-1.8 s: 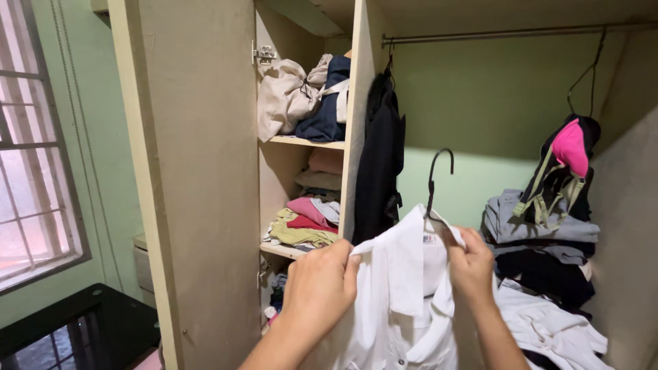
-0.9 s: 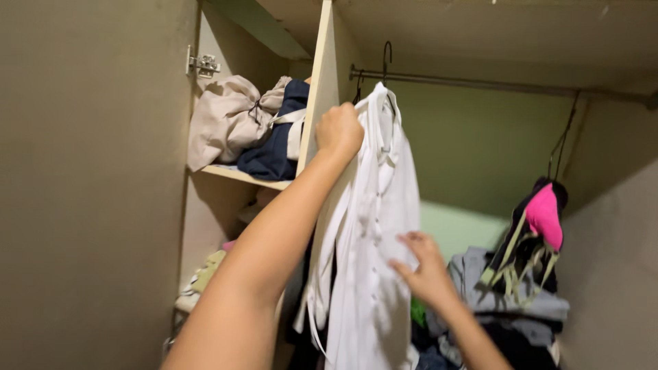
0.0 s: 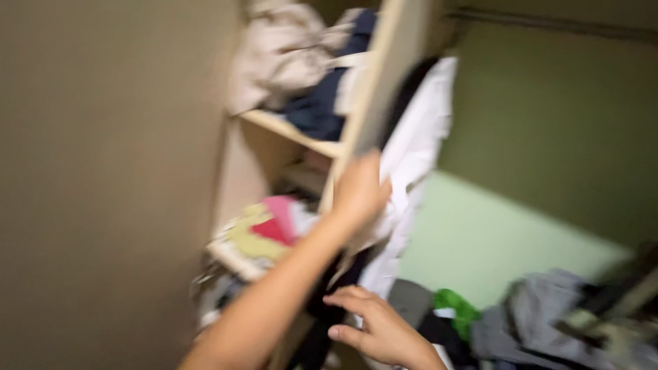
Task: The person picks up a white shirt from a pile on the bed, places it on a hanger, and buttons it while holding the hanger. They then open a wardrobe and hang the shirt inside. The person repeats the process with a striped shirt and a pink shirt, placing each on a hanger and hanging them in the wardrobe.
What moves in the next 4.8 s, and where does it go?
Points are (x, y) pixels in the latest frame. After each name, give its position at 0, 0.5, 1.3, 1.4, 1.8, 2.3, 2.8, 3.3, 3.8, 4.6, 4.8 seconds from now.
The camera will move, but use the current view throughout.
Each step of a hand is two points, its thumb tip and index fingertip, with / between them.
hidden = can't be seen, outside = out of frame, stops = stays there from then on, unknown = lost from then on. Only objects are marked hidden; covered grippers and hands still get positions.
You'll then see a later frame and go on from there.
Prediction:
left hand: (385, 178)/(375, 169) outside unknown
right hand: (336, 335)/(331, 304) outside unknown

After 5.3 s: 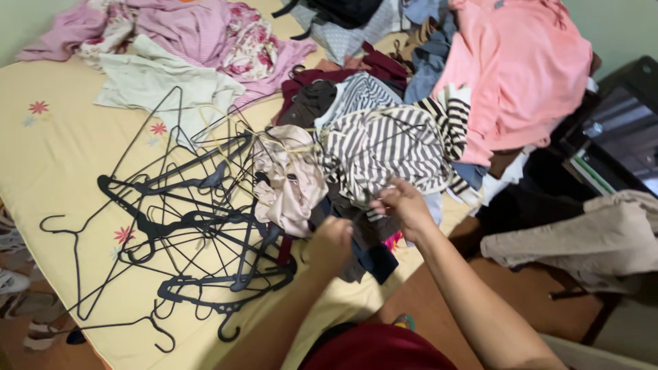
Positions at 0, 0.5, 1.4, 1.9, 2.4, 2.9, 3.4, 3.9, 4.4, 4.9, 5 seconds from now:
black and cream striped zip hoodie: (386, 152) (386, 152) (386, 152) (386, 152) (386, 152) (386, 152) (395, 153) (456, 134) (443, 153) (479, 162) (483, 159)
black wire hanger: (355, 185) (345, 183) (325, 187) (340, 175) (411, 209) (461, 184) (510, 192) (531, 152) (570, 184) (644, 163) (648, 160)
yellow wire hanger: (247, 159) (273, 175) (246, 195) (228, 220) (189, 201) (195, 196) stops
left hand: (348, 228)/(348, 226) (353, 229)/(354, 229) (290, 200)/(300, 206) (288, 220)/(289, 225) (246, 140)/(254, 145) (344, 209)/(344, 216) (383, 142)/(371, 148) (508, 82)/(496, 81) outside (652, 168)/outside outside
right hand: (386, 194)/(387, 181) (395, 200)/(411, 179) (343, 204)/(344, 198) (349, 211)/(349, 211) (432, 227)/(424, 220) (486, 176)/(476, 191) (532, 180)/(524, 187) (551, 138)/(539, 143) (617, 165)/(592, 166) outside outside

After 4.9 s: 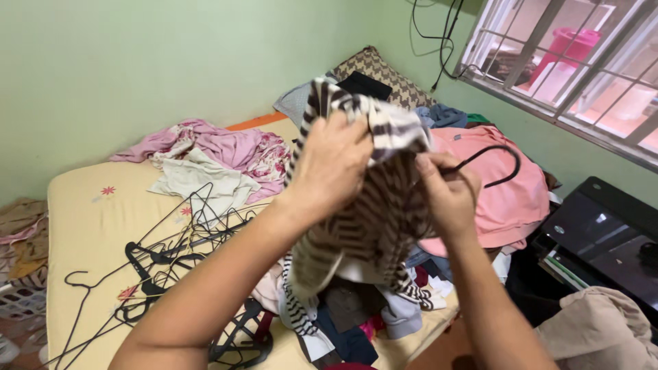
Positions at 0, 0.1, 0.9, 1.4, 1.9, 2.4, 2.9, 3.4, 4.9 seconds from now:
black and cream striped zip hoodie: (365, 211) (365, 207) (297, 228) (303, 204) (259, 248) (290, 233) (312, 239) (304, 215) (386, 213)
black wire hanger: (416, 185) (414, 181) (355, 125) (340, 138) (279, 140) (237, 123) (268, 128) (322, 137) (409, 137)
left hand: (365, 164)/(371, 152) (361, 156)/(366, 140) (296, 112)/(295, 111) (267, 132)/(272, 132) (235, 144)/(234, 152) (174, 135)/(177, 137) (221, 140)/(223, 138) (279, 149)/(278, 140) (343, 222)/(343, 221)
right hand: (421, 163)/(417, 163) (421, 162)/(416, 161) (367, 229)/(373, 219) (402, 181)/(394, 189) (360, 249)/(358, 242) (427, 198)/(427, 197) (463, 125)/(450, 130) (380, 241)/(368, 217) (458, 164)/(475, 143)

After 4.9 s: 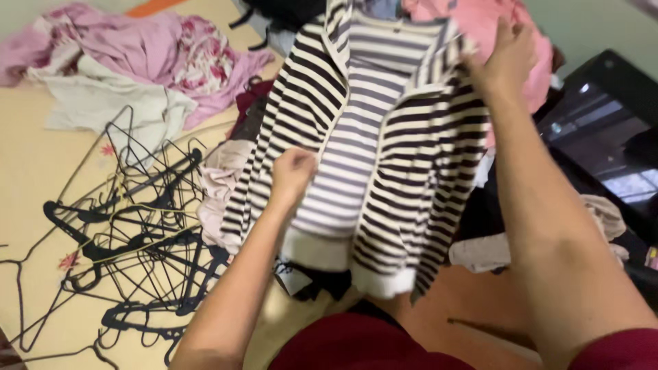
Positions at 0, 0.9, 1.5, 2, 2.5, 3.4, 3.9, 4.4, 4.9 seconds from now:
black and cream striped zip hoodie: (365, 144) (331, 159) (344, 159) (339, 156) (342, 163) stops
black wire hanger: (396, 18) (363, 88) stops
left hand: (310, 163)/(311, 161) (267, 215)/(266, 220) (303, 220)/(302, 221) (328, 214)/(338, 216) (335, 216)/(343, 216) (336, 208)/(334, 213) (338, 206)/(335, 212) (337, 211)/(333, 218) (335, 216)/(328, 226)
right hand: (465, 61)/(495, 25) (356, 236)/(356, 234) (360, 245)/(359, 247) (357, 231)/(353, 224) (355, 251)/(358, 250) (351, 229)/(352, 227) (340, 236)/(341, 236) (337, 233)/(341, 235) (334, 240)/(339, 245)

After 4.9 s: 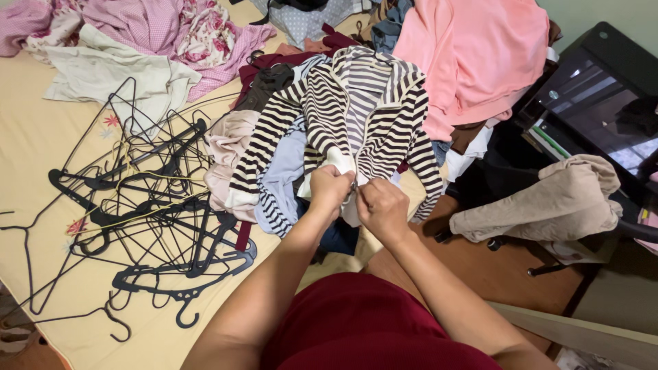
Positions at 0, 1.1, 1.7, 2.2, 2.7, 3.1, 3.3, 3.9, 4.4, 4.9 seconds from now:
black and cream striped zip hoodie: (360, 118) (360, 121) (361, 124) (359, 119) (360, 120) (361, 131) (363, 125) (368, 142) (368, 145) (472, 290)
black wire hanger: (377, 56) (377, 56) (377, 56) (377, 56) (377, 56) (377, 56) (377, 56) hidden hidden outside
left hand: (354, 174)/(347, 183) (348, 184)/(348, 197) (345, 192)/(343, 203) (346, 177)/(339, 195) (349, 183)/(339, 195) (361, 216)/(353, 225) (356, 212)/(353, 219) (305, 254)/(303, 251) (340, 142)/(311, 109) (438, 279)/(448, 262)
right hand: (359, 191)/(364, 194) (355, 196)/(357, 194) (357, 194)/(357, 192) (355, 192)/(355, 190) (355, 195)/(356, 194) (375, 163)/(377, 165) (376, 159)/(379, 163) (440, 62)/(440, 62) (440, 106)/(440, 102) (650, 355)/outside

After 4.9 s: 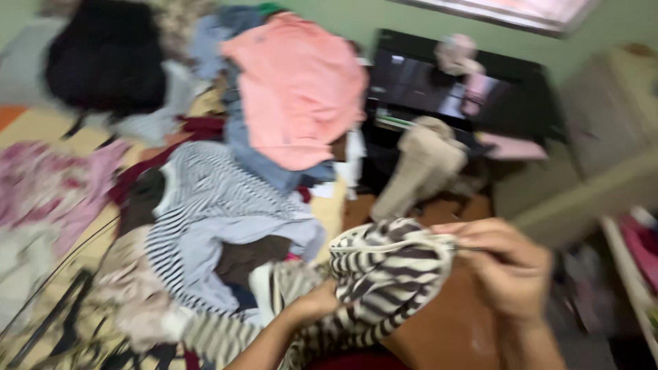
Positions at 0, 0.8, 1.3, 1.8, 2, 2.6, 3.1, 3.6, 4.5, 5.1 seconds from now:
black and cream striped zip hoodie: (370, 288) outside outside outside outside hidden hidden outside hidden hidden
black wire hanger: (458, 247) outside outside hidden hidden hidden hidden hidden hidden hidden
light blue thin-striped shirt: (211, 211) (211, 211) (211, 211) (211, 211) (211, 211) (211, 211) (211, 211) (211, 211) (211, 211) (184, 219)
left hand: (358, 295)/(360, 274) (633, 267)/outside outside outside unknown
right hand: (458, 256)/(458, 250) outside outside unknown

